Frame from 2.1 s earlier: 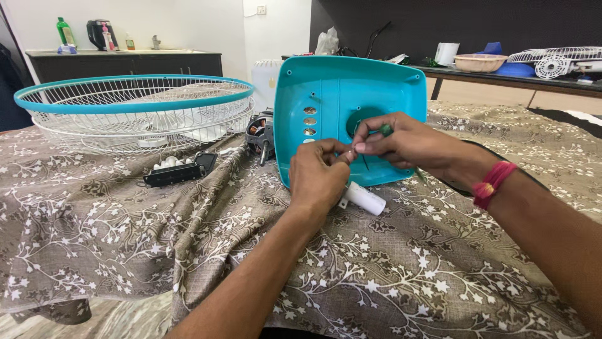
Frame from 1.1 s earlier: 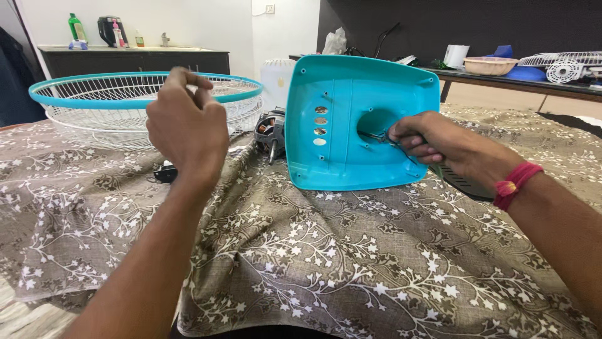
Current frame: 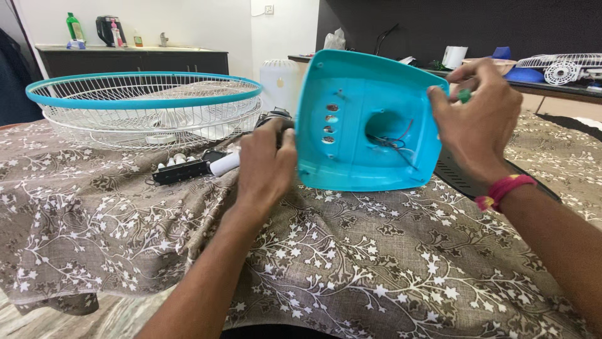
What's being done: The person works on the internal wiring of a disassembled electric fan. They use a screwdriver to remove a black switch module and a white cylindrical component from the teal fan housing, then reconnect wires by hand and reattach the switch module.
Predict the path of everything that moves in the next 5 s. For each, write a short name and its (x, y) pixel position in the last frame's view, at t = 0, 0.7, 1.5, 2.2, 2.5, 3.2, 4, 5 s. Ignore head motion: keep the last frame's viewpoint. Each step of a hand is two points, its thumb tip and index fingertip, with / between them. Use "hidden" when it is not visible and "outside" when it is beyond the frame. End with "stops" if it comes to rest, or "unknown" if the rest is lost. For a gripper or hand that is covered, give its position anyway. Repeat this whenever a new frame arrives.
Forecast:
teal fan base housing: (370, 122) (403, 126) (414, 132) (424, 135) (423, 135) (423, 129) (441, 119) (396, 133)
green-handled screwdriver: (465, 97) hidden hidden hidden (484, 111) (491, 112) (499, 114) (487, 111)
metal fan motor: (275, 122) (275, 122) (292, 128) (304, 102) (302, 107) (323, 108) (311, 113) (311, 113)
left hand: (290, 131)/(294, 131) (290, 140)/(262, 114) (306, 130)/(269, 102) (304, 105)/(285, 93) (297, 107)/(290, 93) (317, 115)/(318, 103) (341, 137)/(337, 136) (313, 60)/(320, 73)
right hand: (434, 87)/(453, 77) (446, 116)/(455, 118) (453, 106)/(455, 107) (463, 107)/(472, 111) (467, 104)/(473, 109) (472, 114)/(476, 119) (479, 106)/(479, 115) (466, 103)/(465, 108)

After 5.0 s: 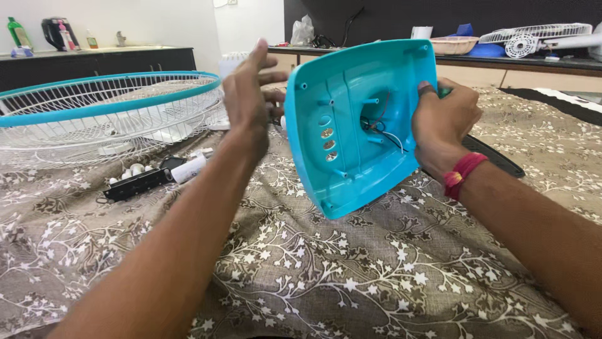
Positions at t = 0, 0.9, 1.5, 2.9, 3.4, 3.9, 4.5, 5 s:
teal fan base housing: (359, 122) (340, 119) (346, 112) (333, 109) stops
green-handled screwdriver: (445, 92) (377, 128) hidden hidden (371, 202) stops
left hand: (261, 52)/(273, 66) (285, 135)/(263, 108) (302, 135)/(282, 121) (296, 133)/(295, 136) (265, 111)/(270, 122) (312, 163)/(329, 136) (299, 147)/(308, 144) (285, 142)/(294, 139)
right hand: (424, 85)/(424, 91) (353, 141)/(370, 140) (359, 103)/(368, 114) (349, 140)/(354, 159) (348, 105)/(343, 132) (373, 122)/(367, 118) (339, 151)/(349, 134) (333, 166)/(329, 125)

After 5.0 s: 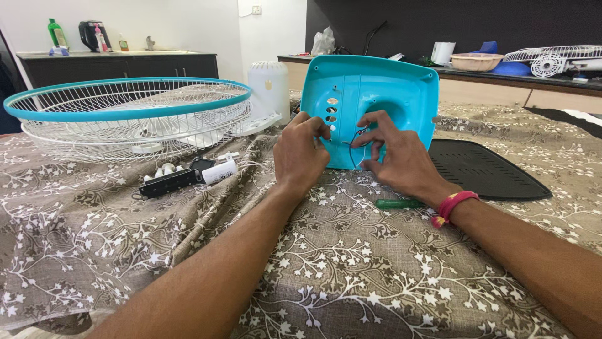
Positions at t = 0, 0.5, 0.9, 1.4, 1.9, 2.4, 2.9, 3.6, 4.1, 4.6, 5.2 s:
white cylindrical capacitor: (219, 171) (219, 171) (266, 171) (331, 170) (329, 183) (330, 178) (329, 178) (318, 173) (319, 178) (323, 175) (329, 179)
left hand: (317, 140)/(326, 138) (288, 140)/(292, 139) (250, 163)/(255, 163) (350, 114)/(353, 126) (341, 140)/(327, 133) (343, 133)/(340, 135) (347, 134)/(341, 135) (322, 118)/(324, 121) (333, 123)/(337, 128) (342, 134)/(352, 129) (347, 138)/(350, 136)
right hand: (363, 167)/(362, 126) (356, 159)/(360, 132) (357, 141)/(356, 143) (355, 149)/(349, 152) (359, 144)/(360, 133) (362, 140)/(356, 137) (358, 141)/(359, 140) (354, 162)/(367, 170) (357, 165)/(368, 168) (359, 153)/(366, 158) (369, 137)/(365, 129)

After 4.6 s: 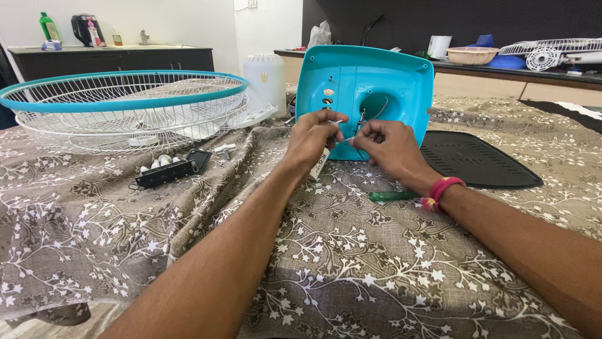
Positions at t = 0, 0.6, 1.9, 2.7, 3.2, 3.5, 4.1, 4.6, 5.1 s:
white cylindrical capacitor: (320, 163) (325, 167) (326, 167) (327, 169) (326, 169) (327, 169) (328, 171) (326, 177) (326, 177)
left hand: (338, 124)/(348, 119) (343, 128)/(346, 126) (349, 123)/(348, 124) (353, 127)/(349, 128) (352, 127)/(351, 128) (355, 128)/(352, 130) (354, 140)/(350, 133) (353, 141)/(350, 134) (347, 140)/(349, 134)
right hand: (355, 143)/(362, 148) (365, 127)/(361, 119) (354, 128)/(359, 122) (357, 126)/(359, 123) (359, 128)/(361, 126) (356, 129)/(360, 124) (355, 128)/(361, 127) (360, 131)/(362, 141) (359, 129)/(358, 144)

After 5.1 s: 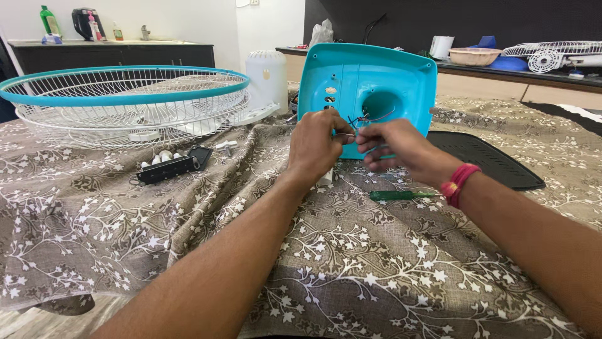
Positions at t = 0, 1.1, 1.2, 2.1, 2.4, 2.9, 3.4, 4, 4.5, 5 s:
right hand: (363, 128)/(361, 143) (359, 136)/(357, 146) (358, 134)/(360, 146) (356, 133)/(359, 128) (361, 134)/(361, 139) (368, 116)/(371, 129) (356, 133)/(363, 132) (366, 127)/(365, 132) (357, 132)/(360, 135) (371, 119)/(367, 137)

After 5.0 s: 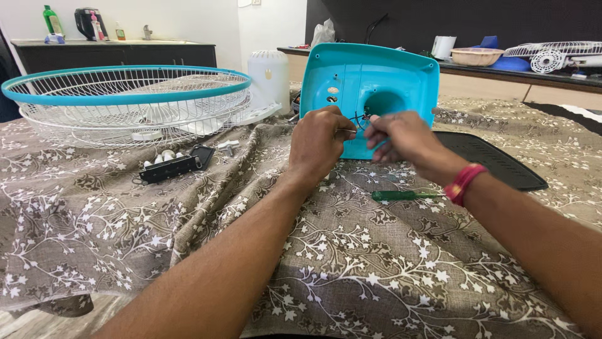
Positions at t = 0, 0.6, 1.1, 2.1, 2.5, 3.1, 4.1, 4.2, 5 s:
white cylindrical capacitor: hidden hidden (326, 175) (326, 172) (325, 169) (321, 167) (332, 174) (336, 172) (361, 173)
left hand: (350, 131)/(355, 130) (353, 131)/(354, 128) (351, 129)/(349, 121) (355, 142)/(354, 151) (341, 143)/(348, 138) (339, 115)/(339, 127) (326, 111)/(327, 126) (324, 103)/(325, 121) (330, 96)/(335, 103)
right hand: (373, 120)/(368, 137) (359, 132)/(363, 134) (366, 127)/(366, 135) (368, 125)/(368, 138) (374, 128)/(368, 149) (368, 141)/(369, 150) (370, 135)/(374, 146) (370, 129)/(380, 140) (365, 118)/(364, 122)

